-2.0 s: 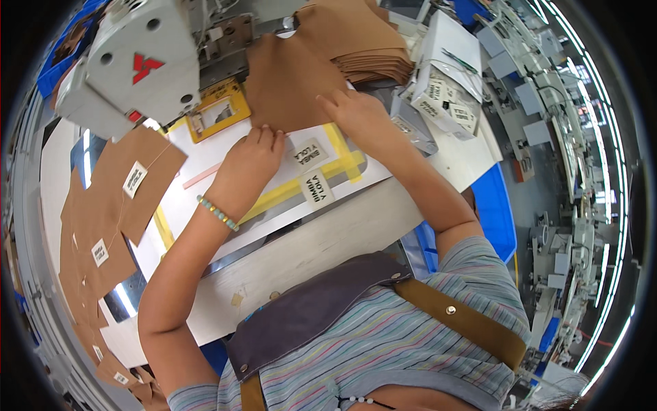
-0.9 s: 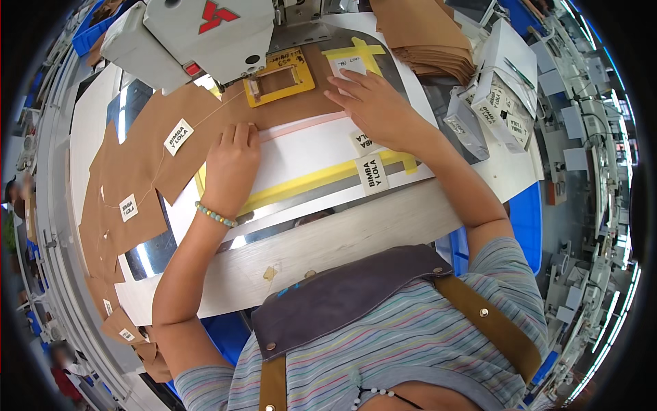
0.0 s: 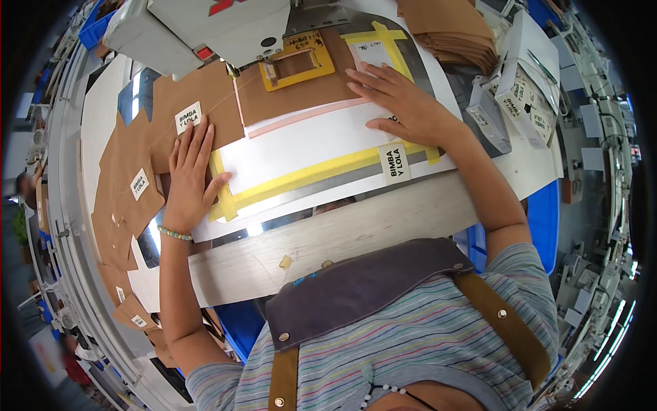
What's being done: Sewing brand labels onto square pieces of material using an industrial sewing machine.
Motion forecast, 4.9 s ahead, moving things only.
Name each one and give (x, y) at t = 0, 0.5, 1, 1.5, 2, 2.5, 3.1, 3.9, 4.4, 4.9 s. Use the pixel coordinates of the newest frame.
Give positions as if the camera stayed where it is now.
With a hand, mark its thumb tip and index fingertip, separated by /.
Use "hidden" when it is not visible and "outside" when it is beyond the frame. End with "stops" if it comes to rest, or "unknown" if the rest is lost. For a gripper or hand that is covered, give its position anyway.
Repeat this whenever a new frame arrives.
left hand: (231, 170)/(213, 126) (271, 161)/(259, 115) (259, 158)/(254, 116) (260, 161)/(262, 123) (261, 162)/(263, 124) (256, 161)/(256, 126) (258, 157)/(254, 118) (252, 158)/(252, 121) (257, 160)/(250, 116) (254, 160)/(255, 120)
right hand: (368, 124)/(351, 83) (366, 126)/(351, 86) (369, 132)/(357, 88) (369, 139)/(358, 92) (368, 142)/(355, 95) unknown

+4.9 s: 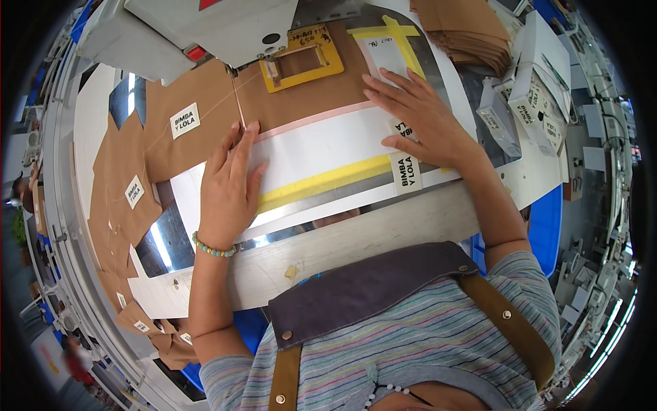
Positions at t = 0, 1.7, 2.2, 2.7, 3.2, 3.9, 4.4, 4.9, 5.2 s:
white BIMBA Y LOLA label: (402, 129) (351, 131) (324, 106) (330, 135) (300, 66) (304, 66) (302, 67) stops
left hand: (255, 165)/(256, 123) (324, 140)/(329, 120) (318, 122)/(319, 111) (313, 129)/(316, 124) (267, 103)/(266, 93) (293, 111)/(288, 72) (291, 111)/(288, 73) (286, 109)/(283, 76) (293, 111)/(290, 76)
right hand: (381, 141)/(369, 91) (365, 125)/(365, 117) (335, 125)/(325, 114) (333, 115)/(324, 105) (312, 52)/(309, 49) (304, 54)/(303, 51) (317, 56)/(310, 53) (346, 66)/(321, 65) (348, 68)/(321, 67)

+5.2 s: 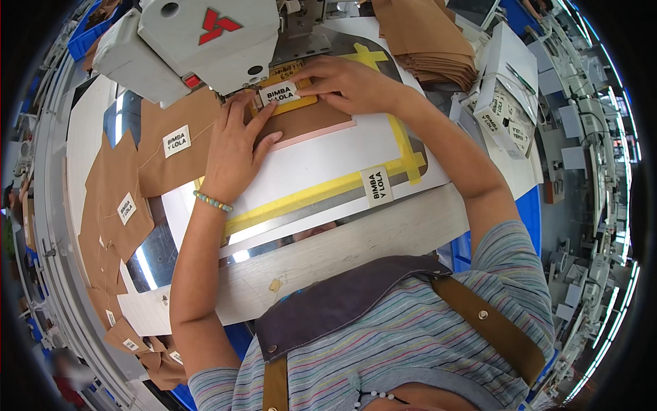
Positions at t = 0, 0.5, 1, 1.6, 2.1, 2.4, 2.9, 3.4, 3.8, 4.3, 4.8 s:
brown fabric piece: (289, 113) (288, 114) (287, 119) (287, 117) (285, 115) (285, 118) (272, 107) (286, 104) (286, 104) (284, 115) (279, 118)
left hand: (274, 134)/(272, 103) (264, 132)/(262, 105) (261, 131)/(259, 106) (252, 131)/(248, 106) (243, 146)/(245, 119) (315, 310)/(316, 299) (320, 350)/(315, 338) (287, 316)/(263, 295) (265, 152)/(261, 123) (270, 136)/(266, 105) (261, 130)/(262, 108)
right hand: (323, 94)/(299, 93) (323, 97)/(298, 95) (299, 100)/(273, 103) (301, 100)/(272, 103) (300, 98)/(272, 106) (301, 99)/(273, 106) (293, 88)/(267, 93) (332, 77)/(311, 71) (352, 57)/(339, 50) (355, 57)/(344, 52) (357, 59)/(346, 54)

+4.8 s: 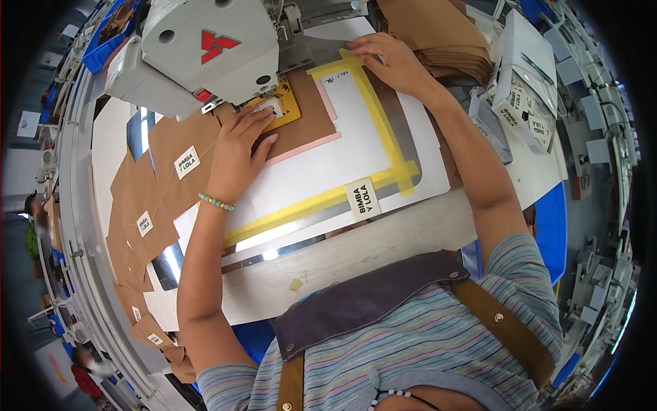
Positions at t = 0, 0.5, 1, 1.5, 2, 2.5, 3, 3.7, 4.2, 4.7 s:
brown fabric piece: (287, 125) (280, 112) (278, 112) (293, 116) (280, 133) (206, 161) (192, 164) (188, 156) stops
white BIMBA Y LOLA label: (269, 108) (269, 108) (270, 107) (270, 107) (275, 146) (205, 180) (190, 172) hidden hidden hidden
left hand: (272, 138)/(271, 116) (267, 125)/(266, 104) (235, 141)/(223, 120) (258, 144)/(245, 118) (258, 174)/(247, 174) (186, 213)/(181, 216) (170, 210)/(161, 185) (191, 171)/(186, 148) (192, 175)/(187, 151) (195, 175)/(189, 152)
right hand: (365, 58)/(353, 54) (366, 62)/(356, 58) (365, 59)/(356, 54) (352, 120)/(340, 106) (336, 147)/(328, 143) (374, 144)/(369, 134) (403, 137)/(400, 122) (526, 122)/(531, 109) (506, 116)/(512, 119) (465, 54)/(466, 41)

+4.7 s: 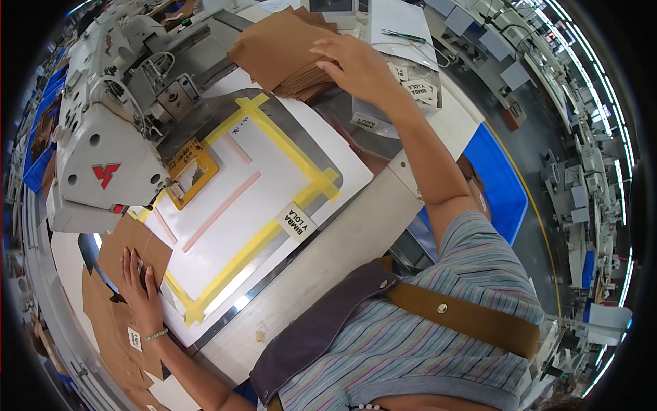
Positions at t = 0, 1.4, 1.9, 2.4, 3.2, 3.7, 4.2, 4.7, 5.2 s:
brown fabric piece: (282, 46) (261, 130) (228, 159) (223, 181) (193, 185) (201, 189) stops
brown fabric piece: hidden (266, 72) (258, 80) (256, 78) (239, 87) (239, 87) (239, 84) (264, 31) (283, 38)
left hand: (144, 270)/(132, 250) (241, 197)/(242, 183) (217, 218)/(216, 205) (193, 241)/(189, 228) (189, 240)/(185, 227) (201, 256)/(187, 231) (209, 258)/(187, 232) stops
right hand: (319, 64)/(316, 52) (278, 175)/(263, 171) (248, 167)/(238, 139) (260, 76)/(255, 58) (252, 166)/(242, 165) (255, 153)/(236, 136) (264, 97)/(257, 97) outside (300, 66)/(300, 58)

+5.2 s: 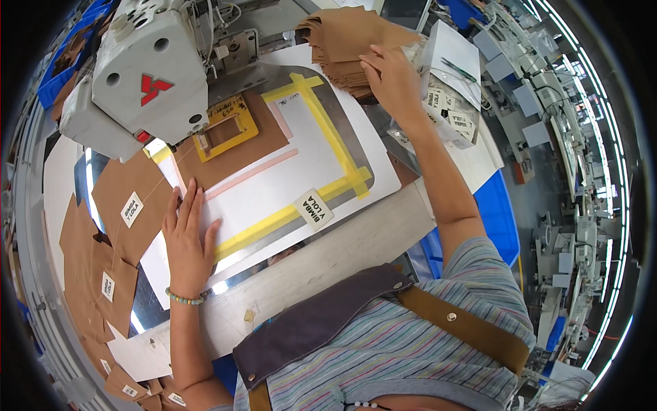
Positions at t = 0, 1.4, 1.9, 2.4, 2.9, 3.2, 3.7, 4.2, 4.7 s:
brown fabric piece: (359, 34) (351, 39) (354, 56) (354, 56) (354, 56) (354, 56) (354, 56) (354, 56) hidden
right hand: (364, 65)/(366, 57) (325, 71)/(325, 45) (289, 165)/(274, 132) (294, 180)/(282, 138) (302, 182)/(285, 146) (304, 182)/(286, 146) (304, 182)/(288, 145) (305, 187)/(286, 154) (306, 181)/(290, 153)

